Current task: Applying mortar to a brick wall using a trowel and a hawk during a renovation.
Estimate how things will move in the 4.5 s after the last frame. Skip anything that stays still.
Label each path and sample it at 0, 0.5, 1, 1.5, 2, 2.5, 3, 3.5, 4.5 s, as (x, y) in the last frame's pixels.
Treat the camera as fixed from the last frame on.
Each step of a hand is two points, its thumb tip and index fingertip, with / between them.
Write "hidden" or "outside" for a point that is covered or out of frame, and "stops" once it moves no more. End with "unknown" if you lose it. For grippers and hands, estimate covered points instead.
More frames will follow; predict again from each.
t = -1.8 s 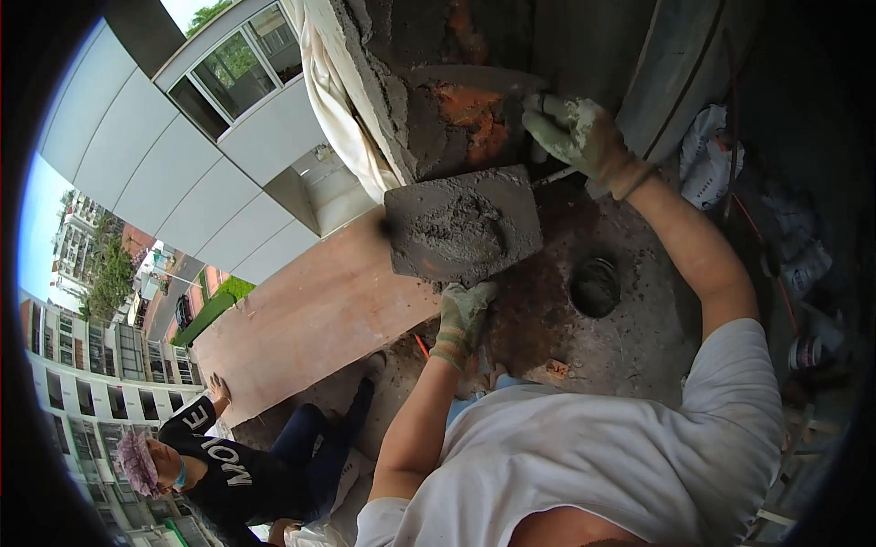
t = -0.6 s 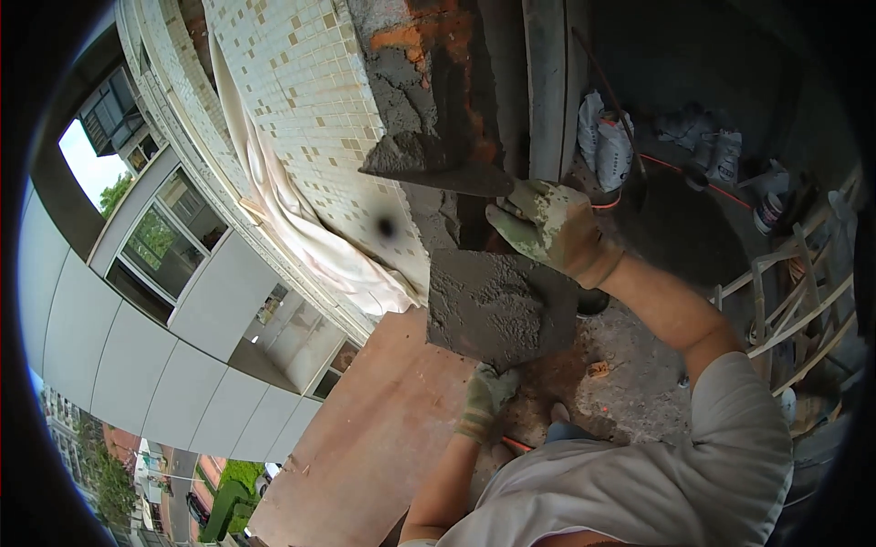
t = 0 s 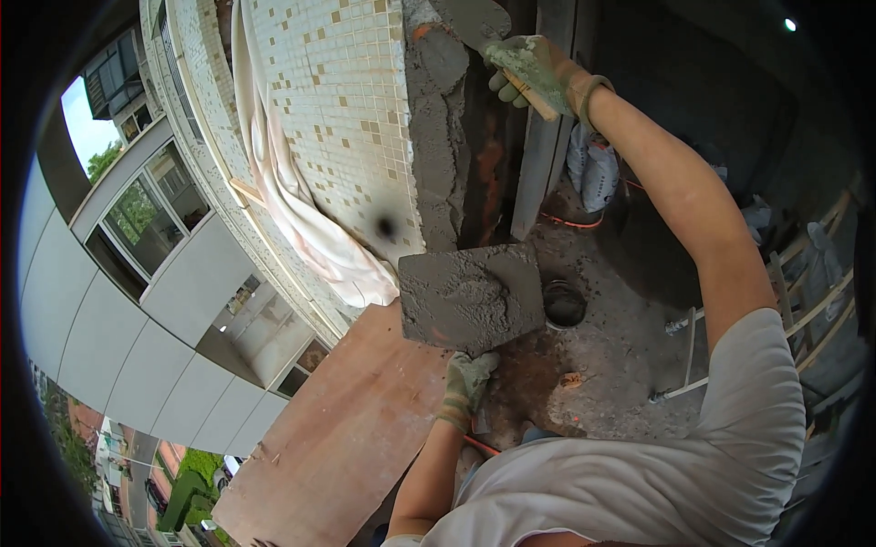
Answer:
pointed steel trowel with wooden handle: (479, 26) (462, 32) (468, 219) (474, 241) (423, 109) (445, 9) outside (472, 266) (609, 351)
rectangular mortar hawk: (471, 297) (481, 273) (456, 275) (468, 273) (461, 277) (448, 288) (450, 284) (450, 292) (541, 330)
left hand: (497, 355)/(494, 353) (510, 330)/(505, 334) (483, 326)/(481, 329) (481, 334)/(479, 326) (469, 340)/(466, 332) (473, 348)/(469, 345) (475, 343)/(472, 344) (478, 346)/(473, 348) (553, 352)/(549, 354)
right hand: (490, 55)/(486, 73) (496, 32)/(508, 60) (517, 243)/(518, 232) (521, 275)/(516, 259) (467, 174)/(465, 152) (443, 32)/(440, 46) (475, 10)/(477, 31) (506, 297)/(508, 296) (617, 362)/(620, 365)

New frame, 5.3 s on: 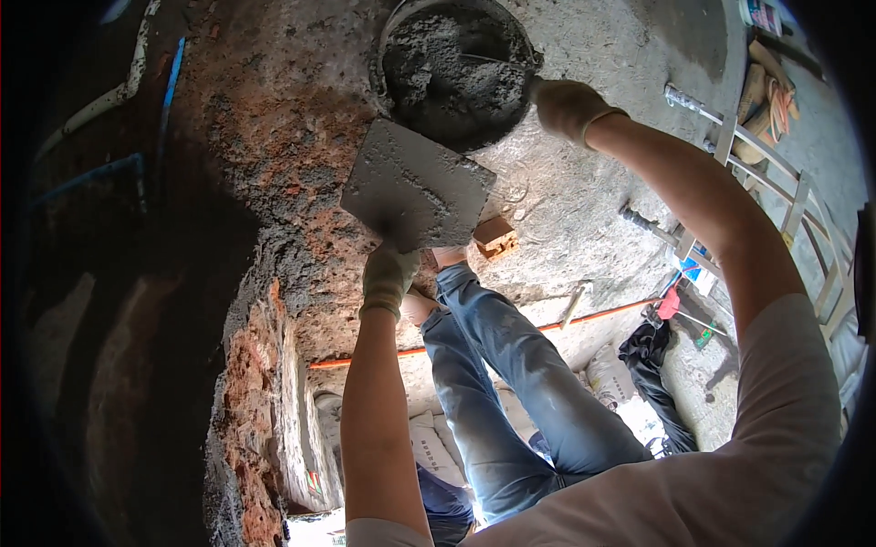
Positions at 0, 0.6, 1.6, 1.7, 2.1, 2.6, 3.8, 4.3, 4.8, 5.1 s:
pointed steel trowel with wooden handle: (490, 62) (447, 143) (450, 125) (445, 179) (436, 91) (417, 115) (640, 529) outside outside outside
rectangular mortar hawk: (416, 187) (391, 213) (400, 187) (414, 157) (422, 225) (399, 253) (555, 520) outside outside outside
left hand: (412, 253)/(402, 252) (386, 272)/(377, 275) (413, 247)/(401, 244) (425, 226)/(412, 223) (421, 279)/(408, 282) (404, 312)/(400, 309) (570, 507)/(565, 505) outside outside outside
right hand: (539, 118)/(542, 120) (492, 147)/(481, 137) (470, 175)/(471, 182) (478, 208)/(475, 210) (487, 119)/(483, 120) (429, 158)/(433, 163) (604, 539)/(614, 525) outside outside outside

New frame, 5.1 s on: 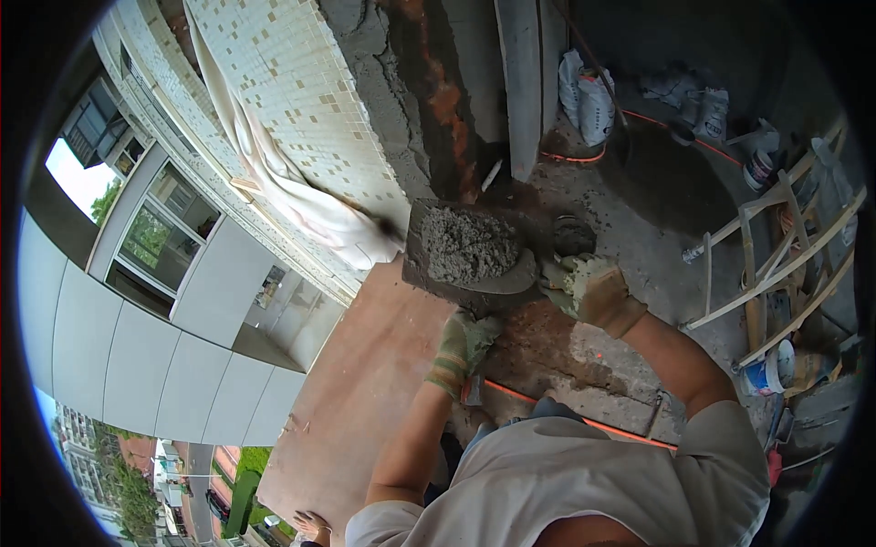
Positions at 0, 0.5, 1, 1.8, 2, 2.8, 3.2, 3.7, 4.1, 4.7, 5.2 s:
pointed steel trowel with wooden handle: (509, 278) (460, 182) outside (399, 44) (372, 34) outside (430, 114) (491, 180) (502, 148) (377, 16) outside
rectangular mortar hawk: (471, 254) (445, 247) (423, 223) (411, 175) (402, 173) (425, 180) (419, 193) (483, 218) (473, 205) (467, 239) (431, 188)
left hand: (501, 318)/(496, 314) (472, 305)/(472, 299) (444, 282)/(443, 283) (432, 233)/(430, 232) (422, 231)/(421, 227) (438, 242)/(440, 241) (443, 251)/(441, 249) (520, 267)/(519, 268) (500, 263)/(500, 261) (487, 303)/(489, 299) (460, 246)/(459, 250)
right hand: (552, 292)/(543, 267) (510, 204)/(505, 178) outside/(352, 2) (450, 87)/(464, 78) (413, 63)/(444, 66) outside (486, 147)/(488, 121) (529, 224)/(530, 210) (568, 182)/(566, 159) (422, 78)/(418, 58) outside/(410, 21)

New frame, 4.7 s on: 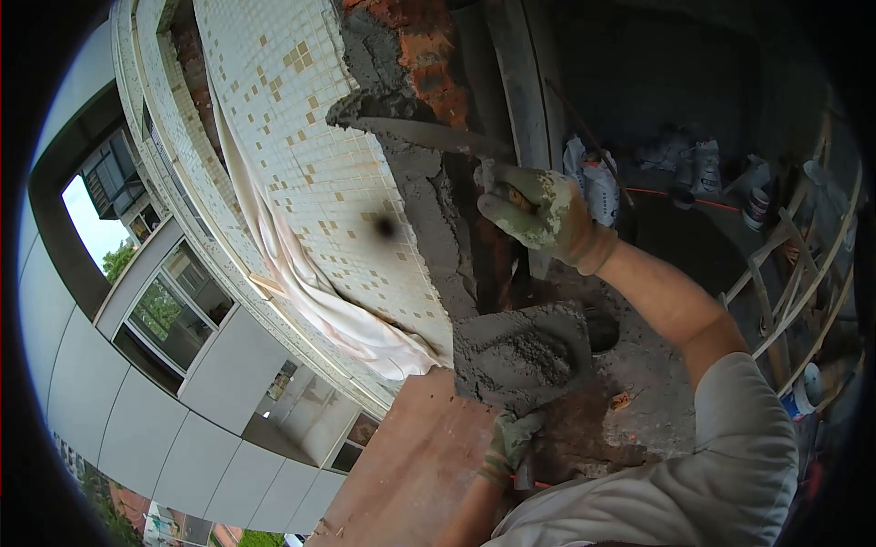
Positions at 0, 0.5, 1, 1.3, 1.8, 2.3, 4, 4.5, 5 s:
pointed steel trowel with wooden handle: (445, 138) (425, 88) (488, 219) (419, 80) (390, 47) (439, 112) (568, 319) (566, 264) (489, 229)
rectangular mortar hawk: (521, 357) (485, 310) (488, 305) (489, 315) (470, 313) (467, 311) (515, 322) (544, 316) (540, 343)
left hand: (545, 415)/(546, 410) (517, 365)/(516, 368) (515, 359)/(513, 363) (511, 369)/(511, 373) (494, 367)/(493, 372) (490, 365)/(488, 370) (555, 373)/(551, 366) (570, 366)/(570, 365) (550, 409)/(555, 397)
right hand: (494, 211)/(489, 189) (464, 111)/(457, 135) (523, 224)/(532, 227) (451, 85)/(469, 119) (415, 41)/(462, 62) (479, 101)/(507, 127) (615, 312)/(599, 304) (625, 289)/(616, 276) (557, 258)/(533, 248)

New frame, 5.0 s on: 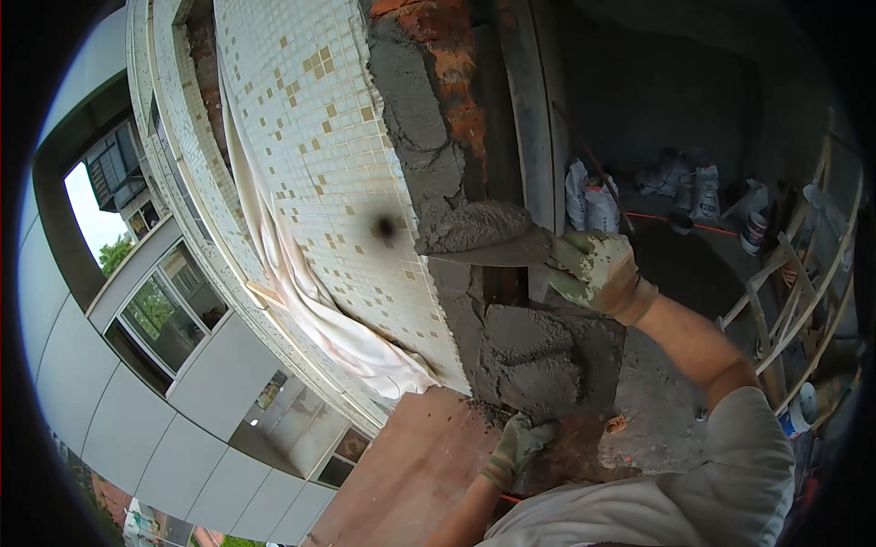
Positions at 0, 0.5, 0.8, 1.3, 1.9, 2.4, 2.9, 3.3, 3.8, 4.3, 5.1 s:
pointed steel trowel with wooden handle: (504, 249) (395, 14) outside (507, 232) (540, 333) (540, 341) (537, 287) (507, 59) (445, 31) (487, 132) outside
rectangular mortar hawk: (545, 362) (481, 348) (499, 340) (507, 348) (533, 359) (541, 364) (530, 341) (523, 318) (505, 299) (507, 307) (474, 345)
left hand: (554, 427)/(558, 416) (501, 409)/(500, 410) (517, 399)/(516, 401) (532, 394)/(530, 398) (546, 411)/(546, 404) (547, 420)/(549, 413) (529, 400)/(530, 388) (557, 373)/(556, 369) (550, 347)/(548, 348) (556, 344)/(555, 346) (511, 396)/(511, 396)
right hand: (569, 280)/(547, 268) (412, 25)/(415, 40) outside/(439, 8) (549, 281)/(543, 260) (583, 380)/(579, 353) (574, 388)/(574, 369) (596, 304)/(583, 292) (541, 124)/(537, 109) (473, 46)/(450, 75) (529, 161)/(518, 179) outside

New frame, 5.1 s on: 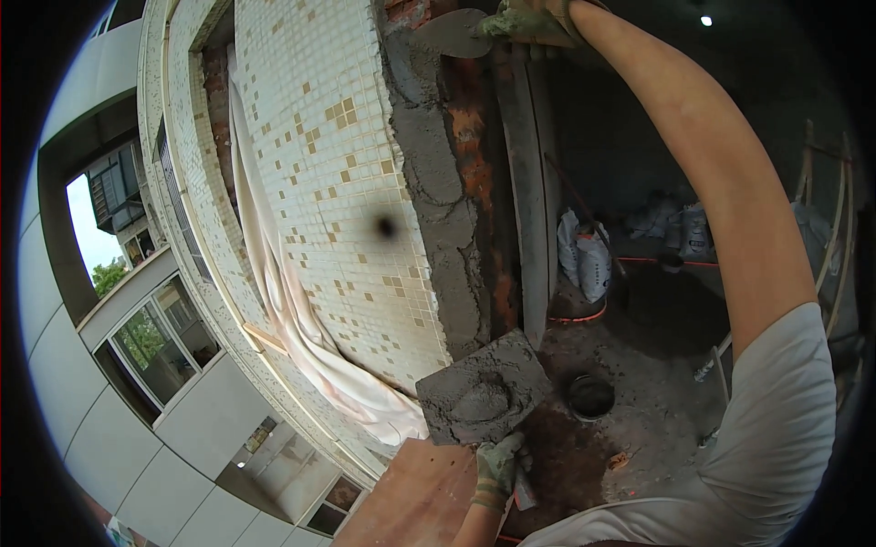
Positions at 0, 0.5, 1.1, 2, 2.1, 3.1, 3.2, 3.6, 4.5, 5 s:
pointed steel trowel with wooden handle: (461, 34) (454, 75) (459, 68) (515, 357) (516, 358) (516, 336) (512, 307) (436, 161) (436, 170) (446, 123)
rectangular mortar hawk: (483, 390) (473, 391) (473, 387) (497, 395) (496, 397) (523, 397) (539, 407) (508, 405) (498, 404) (495, 401)
left hand: (521, 436)/(521, 436) (511, 436)/(510, 433) (516, 426)/(517, 428) (537, 426)/(533, 427) (538, 428)/(533, 429) (521, 462)/(519, 452) (533, 464)/(536, 455) (524, 462)/(525, 459) (514, 460)/(514, 458) (507, 456)/(507, 455)
right hand: (478, 40)/(504, 57) (483, 63)/(493, 89) (486, 81)/(465, 108) (555, 361)/(555, 349) (564, 367)/(562, 355) (569, 353)/(555, 344) (564, 333)/(548, 325) (476, 243)/(479, 228) (463, 172)/(473, 196) (474, 130)/(482, 149)

